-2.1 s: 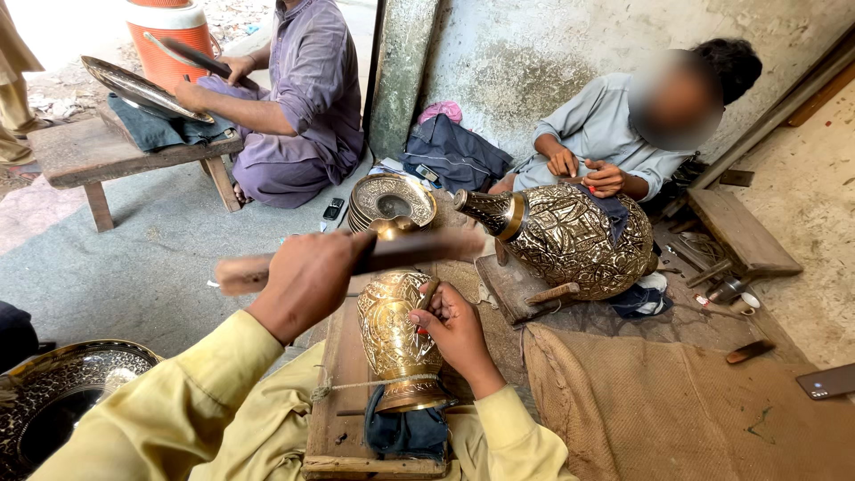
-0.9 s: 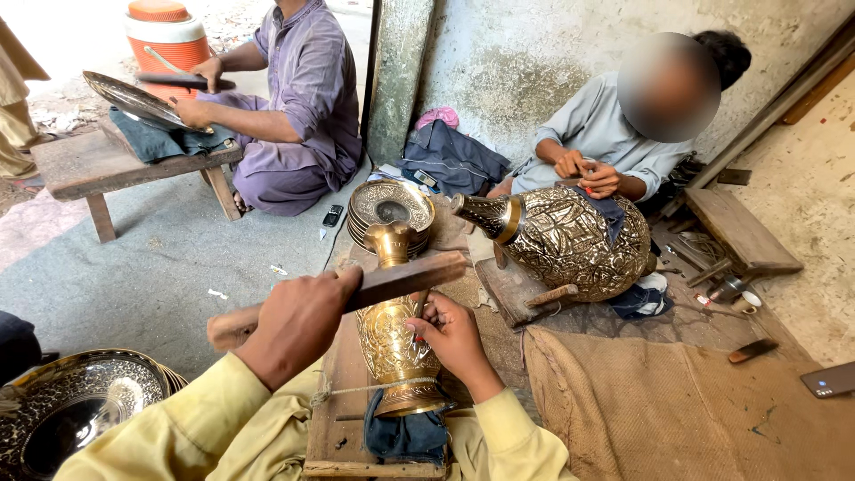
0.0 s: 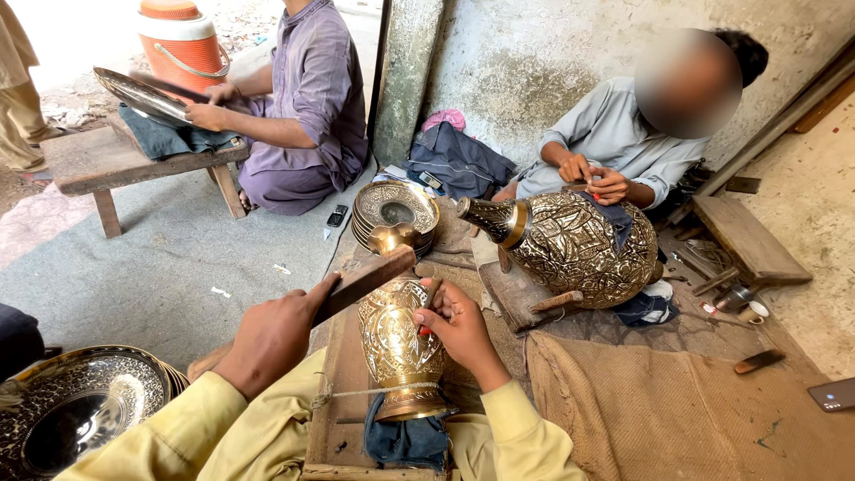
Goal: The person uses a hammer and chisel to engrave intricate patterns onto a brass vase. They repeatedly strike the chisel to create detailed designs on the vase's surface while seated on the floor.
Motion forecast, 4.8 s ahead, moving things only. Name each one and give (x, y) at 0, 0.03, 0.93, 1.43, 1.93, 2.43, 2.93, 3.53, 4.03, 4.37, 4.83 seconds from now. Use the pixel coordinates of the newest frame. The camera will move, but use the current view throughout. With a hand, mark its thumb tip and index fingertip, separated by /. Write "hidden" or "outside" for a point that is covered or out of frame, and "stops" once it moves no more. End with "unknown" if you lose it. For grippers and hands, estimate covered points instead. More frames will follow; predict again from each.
wooden striking stick: (307, 310) (305, 313) (361, 250) (356, 248) (333, 282) (290, 321) (297, 287) (322, 281) (286, 355) (322, 327) (354, 306)
small metal chisel: (430, 297) (429, 297) (425, 295) (421, 295) (420, 300) (422, 286) (415, 291) (409, 298) (476, 278) (479, 283) (462, 286)
left hand: (302, 314)/(333, 274) (303, 312)/(336, 271) (348, 276)/(357, 226) (344, 276)/(350, 223) (328, 301)/(344, 262) (291, 318)/(322, 278) (304, 285)/(333, 250) (324, 308)/(320, 252) (273, 374)/(289, 333) (347, 331)/(338, 317) (378, 300)/(372, 295)
right hand: (418, 314)/(422, 283) (417, 314)/(421, 283) (412, 317)/(416, 298) (411, 316)/(411, 295) (409, 318)/(407, 293) (412, 307)/(411, 279) (405, 312)/(406, 295) (404, 317)/(399, 293) (462, 282)/(469, 270) (463, 284)/(469, 275) (449, 288)/(449, 278)

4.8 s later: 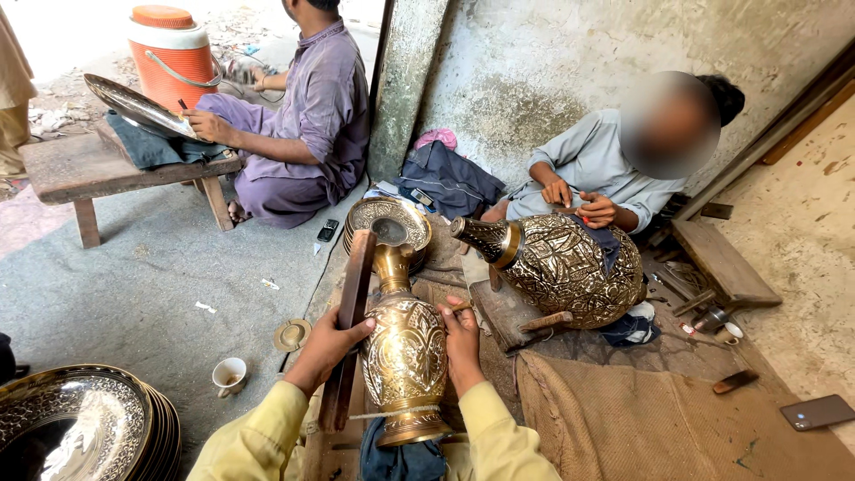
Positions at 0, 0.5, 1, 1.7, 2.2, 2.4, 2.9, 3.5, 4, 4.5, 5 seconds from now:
wooden striking stick: (349, 327) (321, 364) (264, 360) (246, 319) (252, 306) (255, 307) (261, 294) (257, 292) (262, 285) (296, 263) (300, 266)
small metal chisel: (458, 307) (423, 296) (386, 296) (384, 293) (388, 294) (388, 293) (394, 291) (398, 295) (400, 290) stops
left hand: (374, 322)/(368, 316) (350, 374)/(334, 336) (274, 356)/(292, 314) (255, 320)/(277, 278) (266, 302)/(291, 262) (271, 299)/(297, 261) (274, 293)/(303, 259) (280, 286)/(304, 256) (282, 282)/(311, 254) (289, 277)/(308, 247) (290, 283)/(312, 244)
right hand: (445, 310)/(445, 299) (413, 311)/(416, 293) (380, 321)/(374, 284) (378, 318)/(377, 291) (378, 316)/(381, 296) (380, 314)/(380, 291) (382, 313)/(390, 293) (387, 313)/(393, 294) (389, 312)/(392, 289) (390, 310)/(394, 282) (392, 310)/(399, 289)

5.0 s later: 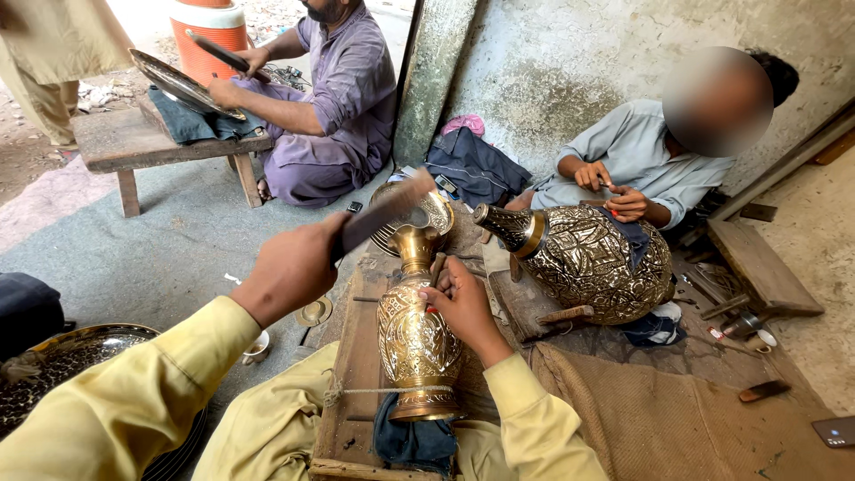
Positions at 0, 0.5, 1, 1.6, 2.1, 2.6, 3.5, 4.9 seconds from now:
wooden striking stick: (337, 240) (342, 230) (318, 249) (330, 241) (325, 238) (352, 230) (357, 227) (362, 222)
left hand: (327, 256)/(349, 220) (337, 253)/(351, 203) (335, 248)/(356, 227) (341, 246)/(355, 236) (339, 243)/(358, 228) (348, 240)/(362, 221) (353, 238)/(371, 216) (359, 233)/(375, 214)

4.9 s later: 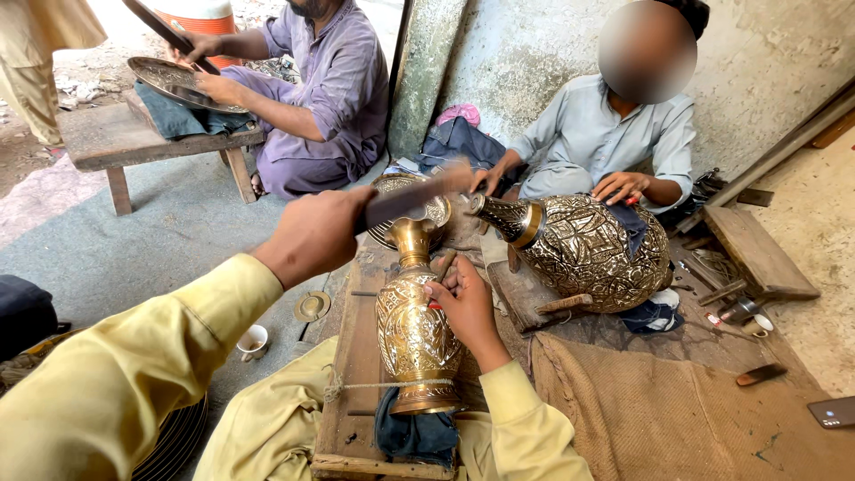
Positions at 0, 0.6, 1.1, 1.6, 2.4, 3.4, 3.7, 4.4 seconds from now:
wooden striking stick: (354, 216) (323, 230) (327, 224) (341, 220) (342, 227) (345, 219) (368, 217) (373, 216)
left hand: (351, 227)/(367, 208) (354, 226)/(364, 221) (359, 228)/(369, 227) (364, 225)/(374, 217) (373, 225)/(380, 223) (378, 224)/(389, 220) (381, 220)/(390, 213) (382, 218)/(392, 211)

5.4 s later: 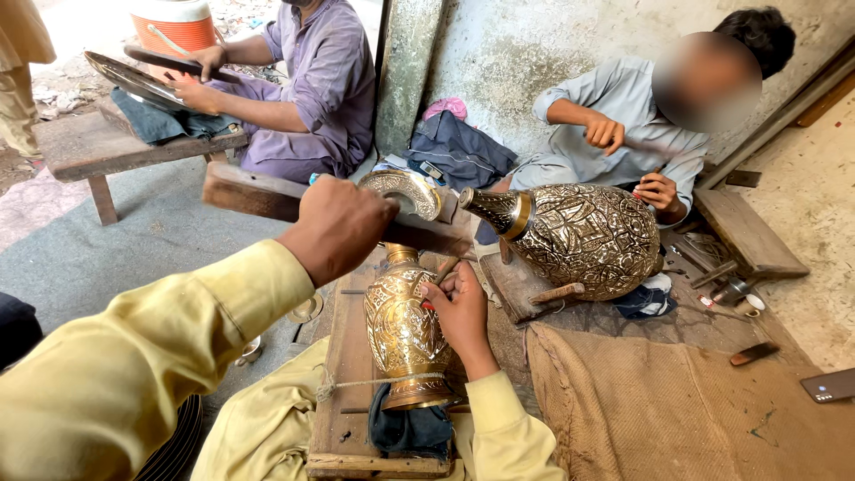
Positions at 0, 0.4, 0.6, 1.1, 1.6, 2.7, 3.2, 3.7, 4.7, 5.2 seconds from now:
wooden striking stick: (337, 212) (361, 213) (374, 210) (385, 202) (371, 207) (353, 205) (346, 201) (352, 200) (373, 214) (303, 279)
small metal chisel: (444, 273) (444, 272) (446, 269) (446, 267) (447, 270) (448, 273) (447, 276) (450, 278) (451, 277) (496, 306)
left hand: (377, 216)/(383, 214) (378, 217)/(383, 214) (378, 215)/(384, 212) (388, 209)/(392, 207) (388, 213)/(389, 216) (399, 212)/(403, 215) (402, 211)/(399, 214) (408, 213)/(406, 215) (416, 218)/(418, 212) (334, 283)/(336, 279)
right hand: (422, 285)/(436, 273) (424, 287)/(437, 268) (424, 285)/(438, 273) (424, 282)/(438, 266) (428, 283)/(442, 267) (427, 283)/(442, 267) (426, 285)/(442, 271) (428, 284)/(444, 270) (428, 284)/(444, 277) (472, 301)/(487, 300)

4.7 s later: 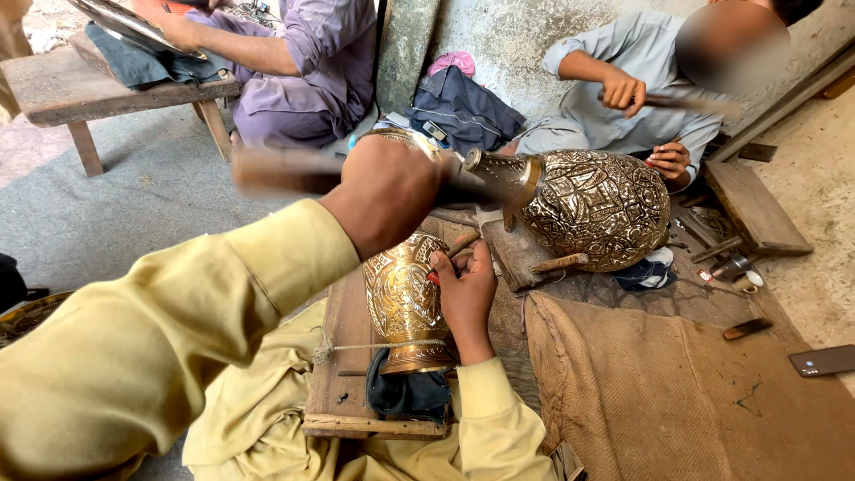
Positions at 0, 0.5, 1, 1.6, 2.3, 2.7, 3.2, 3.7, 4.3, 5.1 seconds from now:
wooden striking stick: (381, 178) (305, 244) hidden hidden hidden (309, 379) (293, 426) (272, 325) (291, 261) (284, 256)
small metal chisel: (458, 247) (503, 278) (480, 369) (461, 360) (485, 337) (501, 322) (438, 241) (415, 256) stops
small engraved brass vase: (406, 286) (406, 286) (406, 286) (419, 282) (427, 298) (420, 307) stops
left hand: (427, 183)/(428, 178) (337, 249)/(339, 245) unknown
right hand: (434, 253)/(451, 247) (479, 273)/(493, 272) (473, 370)/(470, 366) (453, 365)/(458, 363) (460, 384)/(453, 372) (491, 335)/(483, 320) (428, 261)/(426, 233) (412, 279)/(401, 248) (409, 277)/(418, 258) (410, 277)/(418, 258)

